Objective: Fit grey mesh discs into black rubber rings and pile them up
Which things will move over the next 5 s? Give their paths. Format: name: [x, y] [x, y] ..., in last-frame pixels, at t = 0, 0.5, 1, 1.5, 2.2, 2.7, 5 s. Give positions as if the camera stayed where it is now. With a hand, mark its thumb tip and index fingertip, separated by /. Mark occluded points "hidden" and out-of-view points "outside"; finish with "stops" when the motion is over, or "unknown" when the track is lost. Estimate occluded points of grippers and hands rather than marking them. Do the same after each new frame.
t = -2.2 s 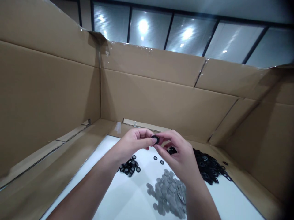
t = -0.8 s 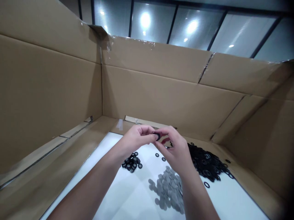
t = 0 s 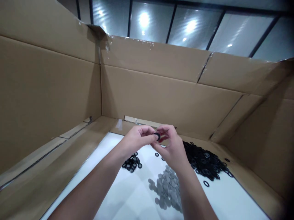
black rubber ring: hidden hidden hidden hidden hidden [195, 161] [156, 136]
left hand: [159, 137]/[156, 139] [160, 137]/[156, 140] [159, 137]/[156, 139] [160, 138]/[155, 141] [130, 157]/[132, 155] [150, 162]/[154, 160] [152, 135]/[148, 143]
right hand: [153, 140]/[157, 131] [154, 140]/[157, 136] [151, 141]/[157, 133] [151, 140]/[156, 136] [196, 164]/[195, 163] [191, 160]/[190, 162] [174, 182]/[167, 184]

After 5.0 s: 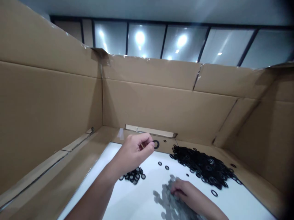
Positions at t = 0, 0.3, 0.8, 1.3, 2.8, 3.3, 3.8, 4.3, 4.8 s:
black rubber ring: [156, 144] [155, 144] [156, 146] [157, 146] [161, 138] [160, 139] [161, 139] [163, 139] [166, 143]
left hand: [152, 144]/[149, 152] [152, 144]/[148, 151] [153, 145]/[148, 153] [154, 146]/[150, 154] [159, 141]/[158, 148] [159, 141]/[159, 142] [160, 142]/[161, 141] [162, 141]/[162, 142] [163, 145]/[164, 144]
right hand: [179, 193]/[173, 196] [177, 188]/[172, 191] [175, 187]/[173, 186] [176, 190]/[173, 190] [164, 141]/[165, 141] [163, 140]/[164, 140] [165, 140]/[165, 142] [167, 139]/[168, 141] [166, 142]/[166, 145]

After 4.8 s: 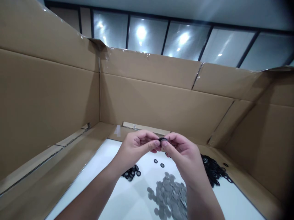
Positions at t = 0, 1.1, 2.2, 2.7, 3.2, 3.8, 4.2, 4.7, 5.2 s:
left hand: [160, 143]/[161, 142] [161, 145]/[160, 146] [161, 145]/[159, 143] [159, 141]/[158, 141] [160, 145]/[158, 145] [157, 142]/[156, 142] [157, 146]/[155, 146] [159, 141]/[157, 141] [160, 142]/[160, 139]
right hand: [163, 141]/[163, 143] [164, 142]/[164, 147] [163, 142]/[163, 147] [162, 140]/[161, 145] [163, 144]/[162, 149] [158, 141]/[159, 144] [158, 145]/[159, 149] [163, 141]/[163, 143] [162, 140]/[163, 143]

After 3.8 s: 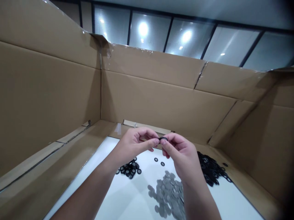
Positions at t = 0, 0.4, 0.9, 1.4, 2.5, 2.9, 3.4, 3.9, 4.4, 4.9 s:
right hand: [161, 139]/[162, 143] [161, 143]/[162, 148] [166, 140]/[166, 142] [165, 139]/[166, 141] [164, 137]/[163, 140] [166, 138]/[164, 142] [166, 138]/[163, 140] [163, 137]/[162, 142] [163, 139]/[163, 145] [165, 143]/[165, 150]

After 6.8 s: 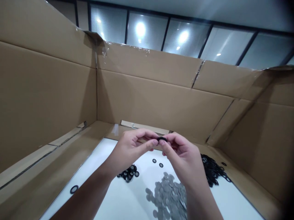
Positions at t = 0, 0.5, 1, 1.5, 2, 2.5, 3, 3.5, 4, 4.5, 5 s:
black rubber ring: [162, 140] [163, 142] [161, 140] [157, 142] [155, 143] [155, 142] [157, 138] [159, 140] [160, 141] [152, 143] [151, 139]
grey mesh disc: [162, 141] [163, 143] [161, 140] [157, 142] [155, 143] [155, 142] [157, 138] [159, 140] [160, 141] [152, 143] [151, 140]
left hand: [159, 143]/[160, 139] [157, 142]/[157, 143] [156, 138]/[155, 139] [158, 141]/[156, 144] [157, 143]/[155, 146] [157, 141]/[156, 145] [156, 139]/[157, 137] [152, 140]/[158, 138] [154, 142]/[158, 139] [152, 146]/[154, 148] [155, 140]/[154, 143]
right hand: [161, 140]/[160, 143] [161, 142]/[163, 148] [162, 142]/[160, 140] [158, 147]/[157, 140] [156, 149]/[153, 140] [155, 146]/[153, 139] [160, 143]/[160, 137] [168, 142]/[164, 143] [167, 142]/[164, 144] [160, 144]/[156, 146] [158, 144]/[153, 137]

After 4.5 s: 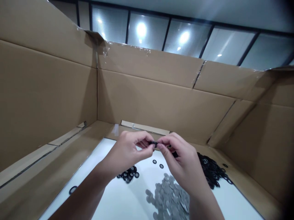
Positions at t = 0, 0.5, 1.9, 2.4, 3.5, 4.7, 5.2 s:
black rubber ring: [153, 144] [152, 140] [156, 141] [159, 140] [160, 145] [154, 140] [153, 141]
grey mesh disc: [153, 144] [152, 141] [156, 141] [159, 140] [160, 145] [154, 140] [153, 142]
left hand: [153, 146]/[155, 149] [156, 141]/[155, 144] [156, 143]/[158, 144] [155, 142]/[157, 140] [155, 145]/[160, 144] [154, 142]/[154, 143] [153, 143]/[154, 144]
right hand: [161, 145]/[157, 147] [159, 145]/[154, 138] [162, 143]/[158, 136] [165, 143]/[161, 140] [167, 144]/[162, 146] [160, 143]/[157, 145] [160, 145]/[158, 149]

